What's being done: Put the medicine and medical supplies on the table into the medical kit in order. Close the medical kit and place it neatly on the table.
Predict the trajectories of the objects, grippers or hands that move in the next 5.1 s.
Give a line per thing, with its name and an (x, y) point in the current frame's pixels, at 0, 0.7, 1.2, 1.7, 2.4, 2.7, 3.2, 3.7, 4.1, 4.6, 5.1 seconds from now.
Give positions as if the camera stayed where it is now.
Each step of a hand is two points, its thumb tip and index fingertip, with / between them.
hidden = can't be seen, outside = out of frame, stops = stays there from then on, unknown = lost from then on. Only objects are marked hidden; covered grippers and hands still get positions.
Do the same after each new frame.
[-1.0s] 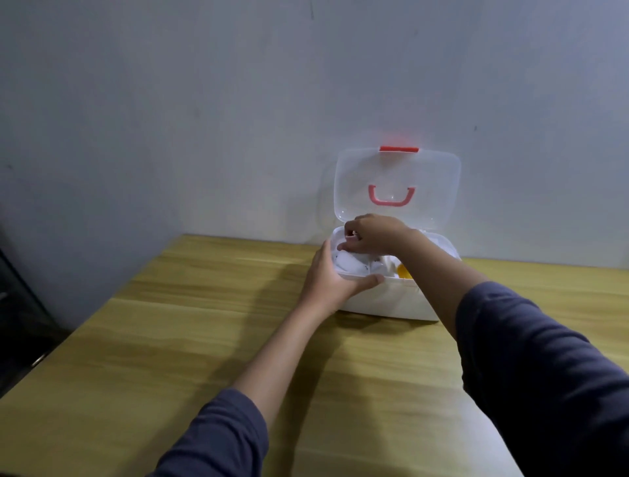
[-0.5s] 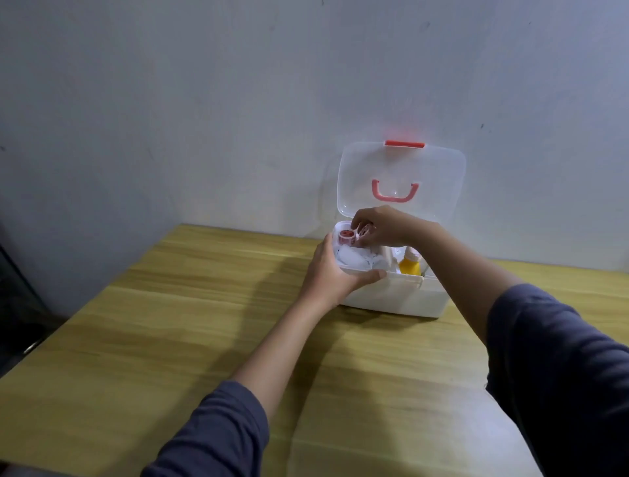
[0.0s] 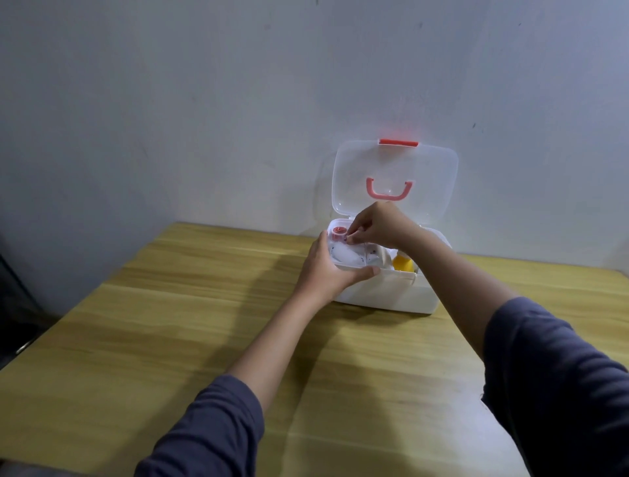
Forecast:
translucent first aid kit with red handle and latch: (389, 264) (389, 264) (391, 264) (391, 263) (388, 263) (388, 263) (388, 264) (390, 264) (389, 265) (388, 264) (403, 263)
left hand: (376, 269)/(342, 232) (375, 269)/(344, 232) (377, 272)/(347, 234) (379, 271)/(343, 231) (375, 269)/(330, 233) (375, 272)/(346, 236) (380, 267)/(331, 231) (360, 256)/(340, 232) (365, 255)/(341, 228) (364, 256)/(342, 226) (372, 256)/(339, 225)
right hand: (347, 240)/(349, 236) (349, 241)/(352, 237) (405, 158)/(401, 159) (441, 141)/(437, 148) (440, 250)/(446, 239) (439, 252)/(446, 240) (437, 252)/(444, 240) (438, 251)/(445, 239) (416, 255)/(445, 231) (402, 282)/(442, 235) (421, 276)/(474, 232)

